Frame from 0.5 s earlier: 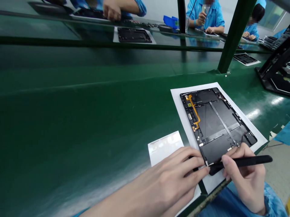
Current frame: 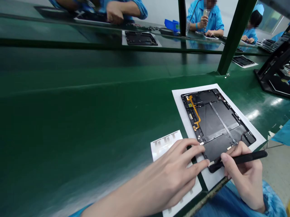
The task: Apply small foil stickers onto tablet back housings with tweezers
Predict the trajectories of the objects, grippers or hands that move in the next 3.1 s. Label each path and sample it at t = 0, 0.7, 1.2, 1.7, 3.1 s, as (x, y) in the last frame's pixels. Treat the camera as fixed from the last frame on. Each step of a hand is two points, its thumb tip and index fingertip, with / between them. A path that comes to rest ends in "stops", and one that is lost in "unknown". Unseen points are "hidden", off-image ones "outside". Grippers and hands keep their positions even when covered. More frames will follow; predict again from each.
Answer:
black tweezers: (239, 159) (240, 163) (235, 153) (237, 149) (236, 148)
left hand: (194, 169)/(209, 165) (196, 170)/(210, 167) (197, 173)/(208, 173) (197, 171)/(210, 170) (200, 168)/(210, 167)
right hand: (221, 153)/(227, 167) (221, 159)/(224, 172) (221, 157)/(220, 160) (223, 152)/(223, 158) (220, 146)/(224, 161)

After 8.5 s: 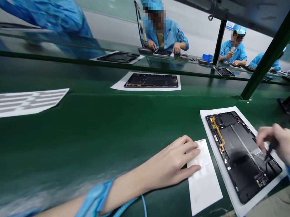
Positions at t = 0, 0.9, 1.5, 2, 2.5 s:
black tweezers: hidden (207, 128) (205, 127) (208, 121) (212, 116)
white sheet of T-shaped foil stickers: (203, 175) (202, 176) (202, 176) (202, 171) (201, 166)
small foil sticker: hidden (197, 145) (197, 146) (201, 139) (202, 133)
left hand: (200, 165)/(201, 158) (198, 166)/(200, 163) (198, 167)/(200, 165) unknown

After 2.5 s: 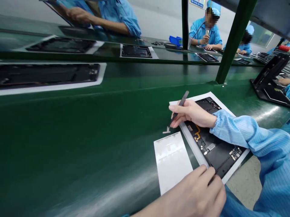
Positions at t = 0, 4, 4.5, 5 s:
black tweezers: (179, 108) (239, 159) stops
small foil sticker: (167, 131) (208, 165) stops
right hand: (154, 103)/(173, 114) (218, 155)/(225, 171) stops

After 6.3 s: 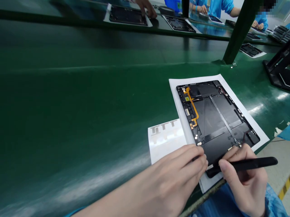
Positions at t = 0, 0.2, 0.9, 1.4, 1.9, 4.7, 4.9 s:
black tweezers: (245, 165) (248, 172) (245, 164) (240, 162) (247, 158) (226, 145) (217, 80)
black tablet housing on white liner: (216, 123) (216, 123) (216, 123) (216, 123) (216, 123) (84, 35) hidden
left hand: (200, 169)/(206, 170) (202, 173)/(206, 175) (198, 177)/(210, 175) (201, 195)/(210, 184) (197, 176)/(209, 174) (107, 43)/(96, 32) (146, 95)/(145, 91)
right hand: (220, 159)/(226, 177) (217, 168)/(226, 179) (224, 165)/(225, 173) (215, 167)/(222, 168) (222, 158)/(227, 168) (215, 125)/(214, 141) (205, 82)/(208, 90)

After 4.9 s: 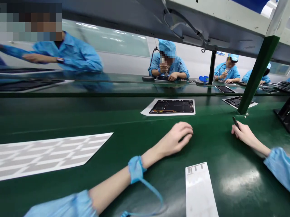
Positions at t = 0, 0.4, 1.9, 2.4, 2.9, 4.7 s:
black tweezers: (237, 125) hidden hidden (198, 148) (198, 155) (289, 200)
black tablet housing on white liner: (238, 102) (236, 103) hidden (242, 158) stops
white sheet of T-shaped foil stickers: (201, 193) (200, 192) (204, 215) (201, 209) (204, 216) (213, 187)
small foil sticker: hidden hidden hidden (188, 174) (185, 176) (250, 202)
left hand: (193, 137)/(192, 134) (202, 188)/(198, 183) (200, 197)/(202, 179) (199, 201)/(202, 200) (200, 210)/(202, 207) outside
right hand: (228, 126)/(230, 132) (225, 108)/(227, 106) unknown

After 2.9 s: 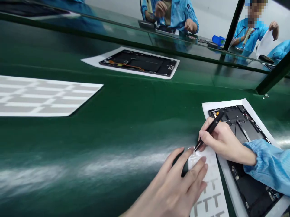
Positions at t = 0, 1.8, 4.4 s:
black tweezers: (209, 131) outside outside
white sheet of T-shaped foil stickers: (207, 186) (220, 165) (220, 165)
small foil sticker: (193, 151) (259, 186) (261, 188)
left hand: (204, 181)/(205, 177) (259, 213)/(246, 205) (258, 194)/(256, 195)
right hand: (198, 133)/(204, 138) (275, 181)/(285, 200) (275, 180)/(282, 199)

